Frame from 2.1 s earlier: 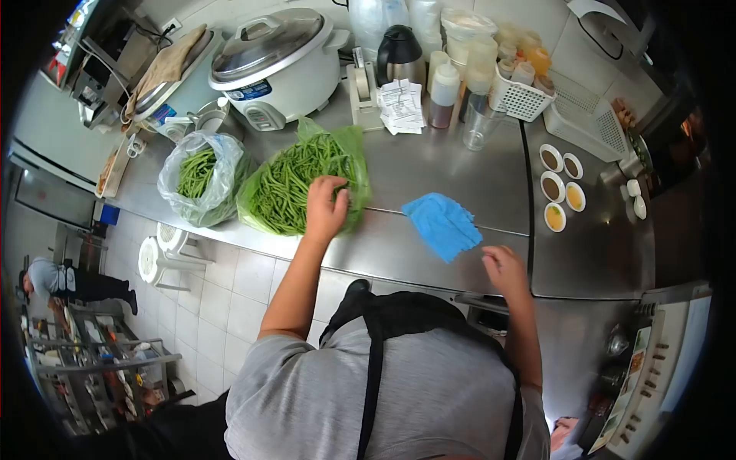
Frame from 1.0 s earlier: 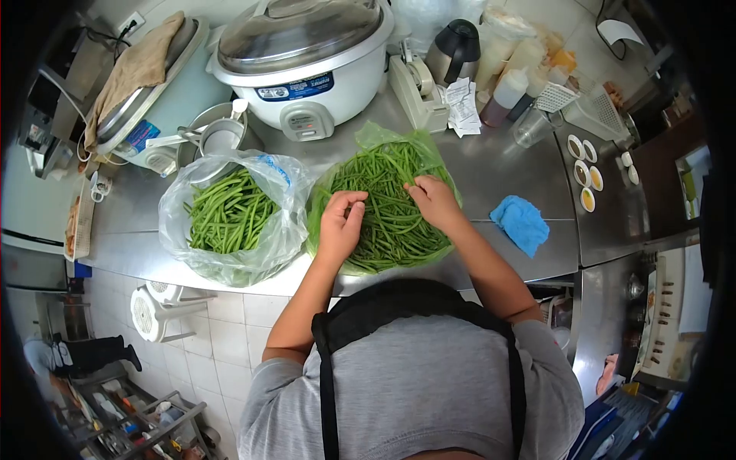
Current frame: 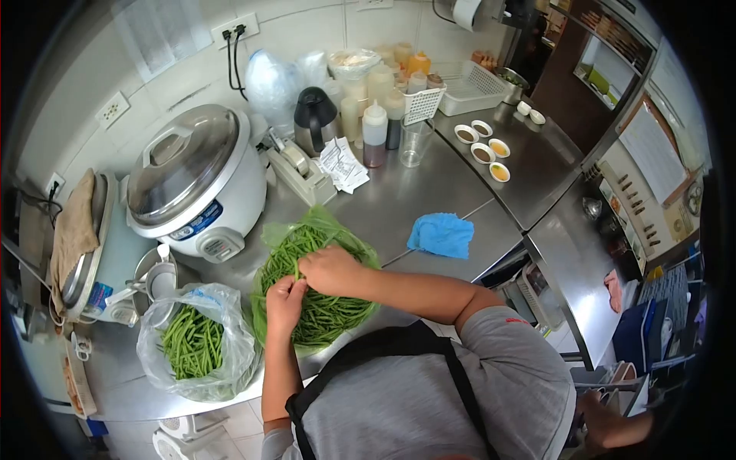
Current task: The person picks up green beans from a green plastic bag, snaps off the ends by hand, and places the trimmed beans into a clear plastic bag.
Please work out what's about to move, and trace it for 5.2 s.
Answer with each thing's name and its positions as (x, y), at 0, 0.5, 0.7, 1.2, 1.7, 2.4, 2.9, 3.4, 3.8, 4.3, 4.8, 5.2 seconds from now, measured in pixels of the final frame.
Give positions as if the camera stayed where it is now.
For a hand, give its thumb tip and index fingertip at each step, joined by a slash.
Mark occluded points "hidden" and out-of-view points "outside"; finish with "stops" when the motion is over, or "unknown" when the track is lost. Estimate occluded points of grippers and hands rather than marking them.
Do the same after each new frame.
bunch of green beans: (296, 274) (268, 271) (268, 270) (266, 279) (263, 278) (277, 277) (290, 288) (280, 286) (276, 295) (285, 280) (298, 277) (266, 277)
left hand: (303, 280)/(305, 287) (268, 265)/(275, 261) (261, 264)/(268, 259) (251, 271)/(259, 270) (252, 273)/(260, 271) (277, 275)/(287, 275) (294, 285)/(302, 298) (288, 283)/(294, 292) (271, 275)/(276, 287) (296, 279)/(300, 278) (309, 278)/(312, 285) (266, 270)/(272, 268)
right hand: (309, 275)/(312, 271) (309, 269)/(316, 271) (307, 284)/(304, 275) (314, 261)/(312, 267) (298, 278)/(297, 282) (307, 266)/(306, 273) (315, 267)/(316, 262) (306, 275)/(312, 274) (297, 296)/(306, 291) (298, 274)/(296, 273) (303, 268)/(305, 268) (309, 276)/(313, 285)

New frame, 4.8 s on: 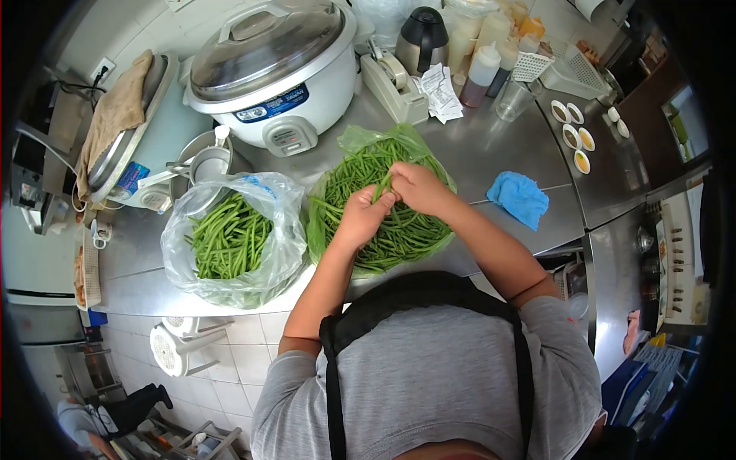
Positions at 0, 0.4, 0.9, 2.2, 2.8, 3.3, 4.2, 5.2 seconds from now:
bunch of green beans: (381, 189) (344, 180) (345, 190) (332, 185) (321, 188) (347, 187) (330, 196) (359, 187)
left hand: (393, 193)/(395, 202) (348, 171)/(356, 171) (357, 183)/(366, 188) (342, 180)/(349, 176) (334, 186)/(337, 185) (361, 190)/(361, 191) (332, 182)/(338, 195) (372, 189)/(378, 192)
right hand: (390, 181)/(390, 182) (393, 192)/(392, 203) (381, 166)/(377, 172) (371, 202)/(372, 209) (357, 204)/(358, 202) (374, 190)/(378, 197) (410, 207)/(412, 203) (400, 194)/(413, 190)

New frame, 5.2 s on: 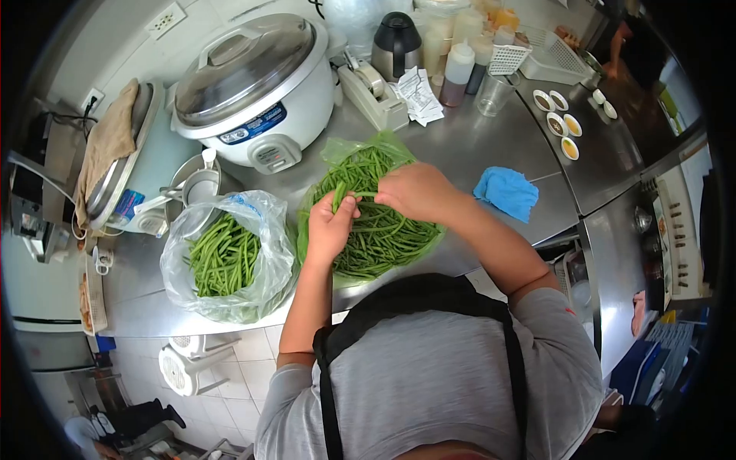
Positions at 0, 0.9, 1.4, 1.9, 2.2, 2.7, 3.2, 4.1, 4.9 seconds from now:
bunch of green beans: (339, 198) (329, 202) (314, 202) (347, 203) (335, 202) (317, 197) (315, 190) (363, 195) (319, 194)
left hand: (352, 198)/(359, 201) (333, 189)/(340, 193) (322, 190)/(329, 196) (361, 205)/(366, 209) (348, 191)/(355, 197) (324, 181)/(326, 184) (321, 175)/(327, 178) (371, 201)/(368, 195) (328, 181)/(334, 183)
right hand: (379, 201)/(392, 196) (368, 185)/(372, 194) (383, 173)/(387, 190) (373, 194)/(373, 189) (373, 191)/(371, 191) (361, 217)/(359, 213) (365, 202)/(364, 200) (393, 194)/(388, 189) (375, 194)/(372, 200)

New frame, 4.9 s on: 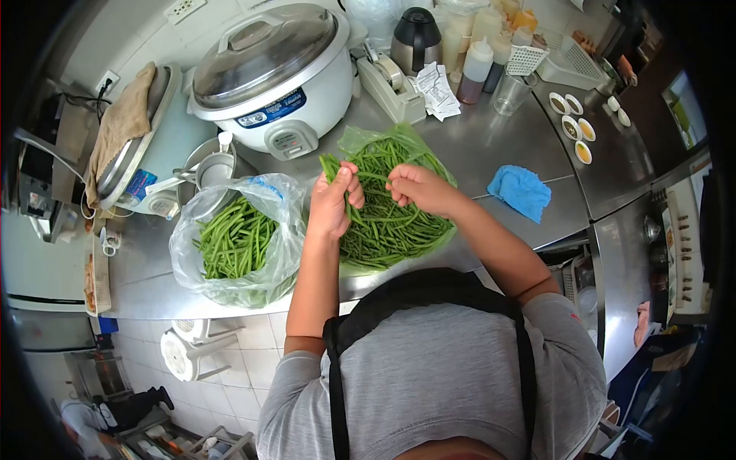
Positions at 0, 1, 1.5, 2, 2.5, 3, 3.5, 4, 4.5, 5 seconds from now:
bunch of green beans: (337, 179) (353, 184) (403, 186) (386, 183) (356, 175) (379, 185) (368, 178) (374, 179) (340, 176) (333, 182)
left hand: (346, 167)/(352, 169) (368, 176)/(372, 178) (416, 193)/(409, 180) (396, 187)/(392, 183) (363, 169)/(371, 172) (398, 183)/(401, 179) (386, 178)/(385, 173) (392, 181)/(390, 179) (352, 164)/(357, 169) (329, 164)/(336, 170)
right hand: (392, 183)/(388, 189) (424, 202)/(438, 202) (438, 177)/(442, 173) (426, 170)/(430, 168) (417, 194)/(410, 192) (414, 178)/(414, 183) (426, 195)/(431, 193) (413, 163)/(411, 167) (401, 191)/(401, 188) (404, 210)/(412, 208)

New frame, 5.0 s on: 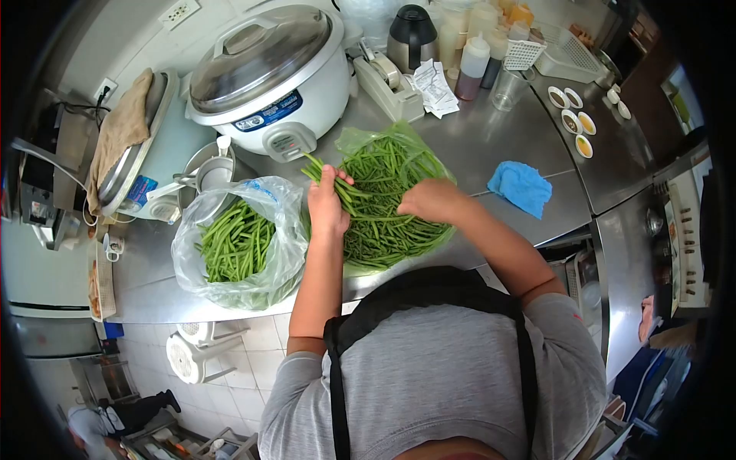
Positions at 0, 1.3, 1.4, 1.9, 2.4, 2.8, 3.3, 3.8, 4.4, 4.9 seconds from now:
bunch of green beans: (331, 183) (341, 178) (343, 179) (367, 184) (375, 186) (382, 187) (385, 184) (352, 182) (349, 183) (379, 189)
left hand: (326, 165)/(333, 171) (352, 175)/(356, 174) (353, 176)/(358, 175) (384, 186)/(388, 189) (391, 194)/(388, 194) (392, 195)/(387, 190) (397, 194)/(397, 191) (373, 178)/(372, 180) (369, 186)/(366, 179) (386, 201)/(384, 194)
right hand: (403, 209)/(412, 207) (400, 187)/(393, 180) (396, 189)/(390, 184) (406, 172)/(403, 175) (417, 196)/(412, 193) (413, 185)/(415, 180) (408, 178)/(412, 197) (402, 183)/(405, 186) (414, 218)/(418, 212) (405, 190)/(410, 186)

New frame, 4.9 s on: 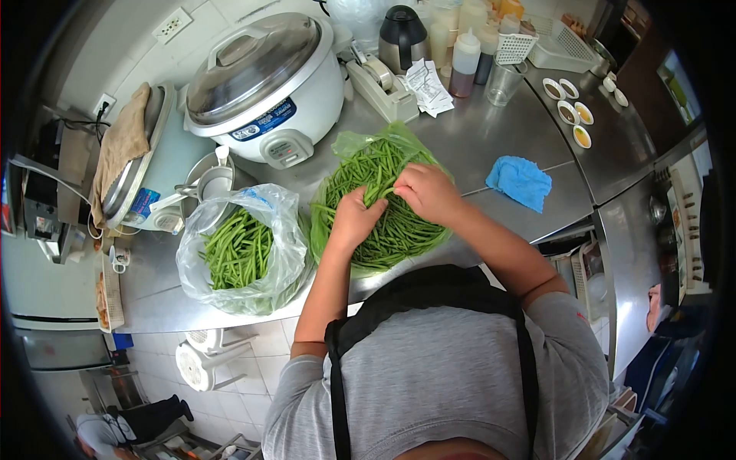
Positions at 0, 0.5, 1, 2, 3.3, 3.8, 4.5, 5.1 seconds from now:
bunch of green beans: (375, 191) (344, 182) (349, 190) (367, 191) (341, 202) (359, 198) (337, 191) (360, 197)
left hand: (383, 203)/(380, 195) (358, 180)/(357, 176) (361, 182)/(360, 180) (381, 195)/(383, 192) (341, 188)/(342, 184) (378, 197)/(376, 193) (355, 184)/(353, 182) (378, 195)/(377, 193)
right hand: (399, 190)/(405, 186) (395, 195)/(396, 196) (404, 161)/(404, 170) (387, 185)/(386, 181) (401, 187)/(399, 182) (392, 191)/(393, 189) (392, 198)/(390, 199) (400, 174)/(395, 179)

